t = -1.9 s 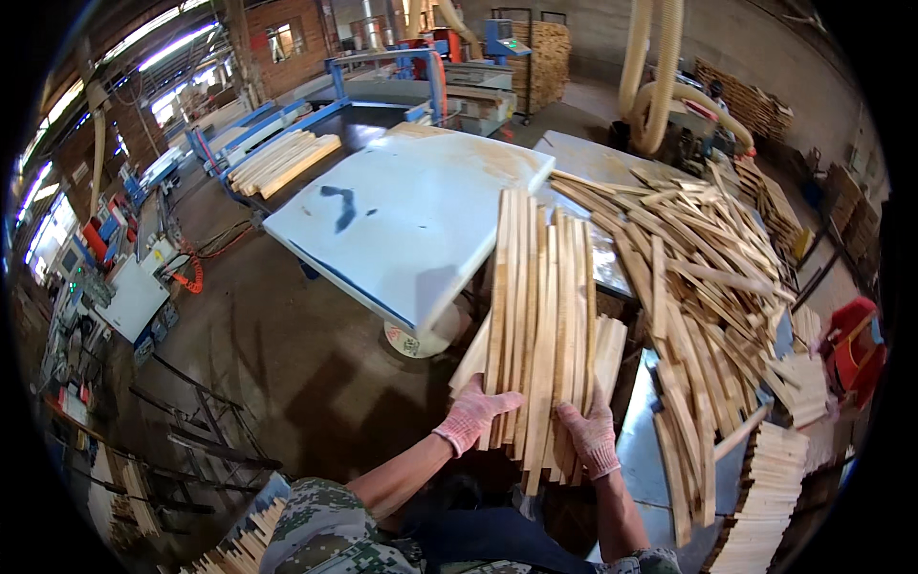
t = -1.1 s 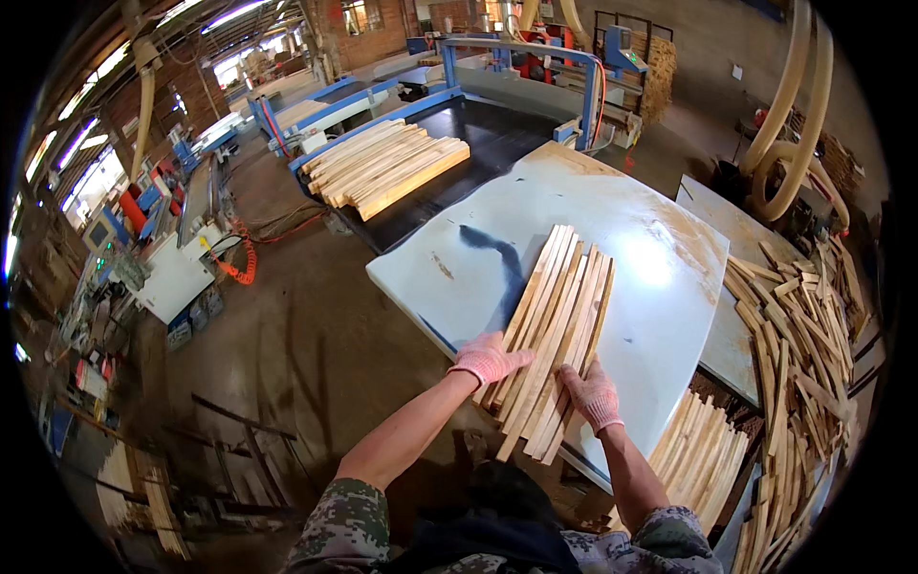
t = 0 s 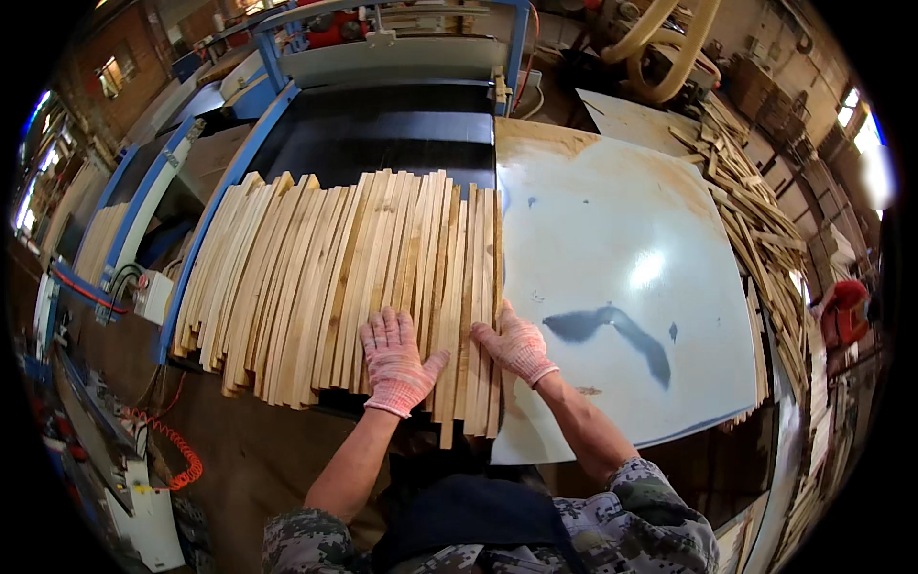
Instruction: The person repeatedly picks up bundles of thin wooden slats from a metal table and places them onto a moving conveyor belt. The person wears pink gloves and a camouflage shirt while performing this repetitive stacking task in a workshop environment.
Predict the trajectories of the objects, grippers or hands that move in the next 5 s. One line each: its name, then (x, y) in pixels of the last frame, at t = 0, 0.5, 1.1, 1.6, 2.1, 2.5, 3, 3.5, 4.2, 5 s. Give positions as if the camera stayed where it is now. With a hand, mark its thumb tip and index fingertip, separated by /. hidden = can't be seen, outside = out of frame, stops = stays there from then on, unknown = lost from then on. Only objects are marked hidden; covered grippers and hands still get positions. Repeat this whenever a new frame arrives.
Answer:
narrow bundle of wooden slats: (445, 294) (429, 294) (455, 124) stops
left hand: (442, 352)/(397, 309) (413, 355)/(381, 314) (166, 302)/(135, 295) (164, 309)/(143, 294) (322, 438)/(339, 440) (354, 490)/(363, 492) (380, 456)/(385, 455) (420, 448)/(413, 454) (423, 475)/(415, 478) (381, 524)/(390, 530)
right hand: (475, 326)/(507, 304) (473, 318)/(502, 314) (541, 311)/(565, 278) (523, 293)/(552, 266) (518, 283)/(550, 260) (523, 289)/(550, 265) (508, 339)/(530, 308) (538, 437)/(562, 413) (496, 482)/(499, 462) (425, 493)/(421, 482)

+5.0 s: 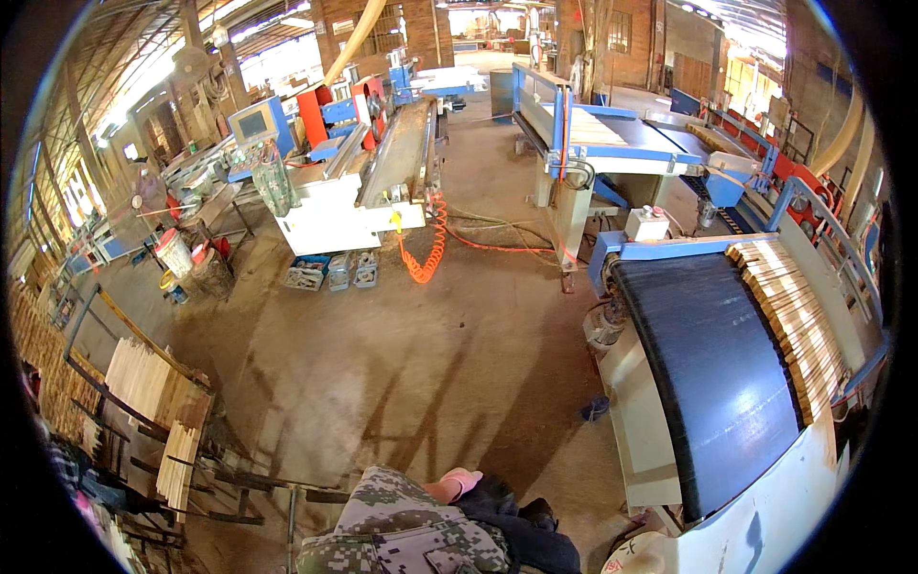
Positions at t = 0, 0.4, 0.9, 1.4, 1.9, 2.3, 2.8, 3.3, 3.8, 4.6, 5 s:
left hand: (481, 473)/(466, 480) (477, 461)/(463, 468) (498, 462)/(485, 460) (556, 482)/(548, 473) (581, 565)/(576, 558) outside outside unknown
right hand: (546, 505)/(553, 499) (548, 531)/(551, 528) outside outside outside outside outside outside outside unknown

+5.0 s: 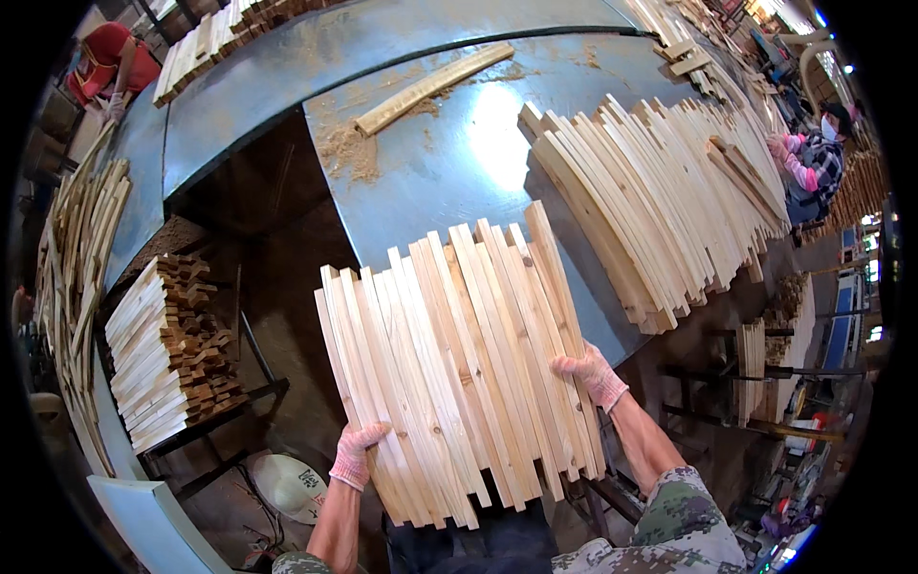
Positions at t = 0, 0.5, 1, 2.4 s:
wide bundle of pale wooden slats: (459, 369) (357, 420) outside outside
left hand: (384, 429)/(387, 409) (327, 496)/(321, 472) outside outside
right hand: (556, 361)/(554, 342) (512, 351)/(498, 319) (297, 474)/(270, 436) outside

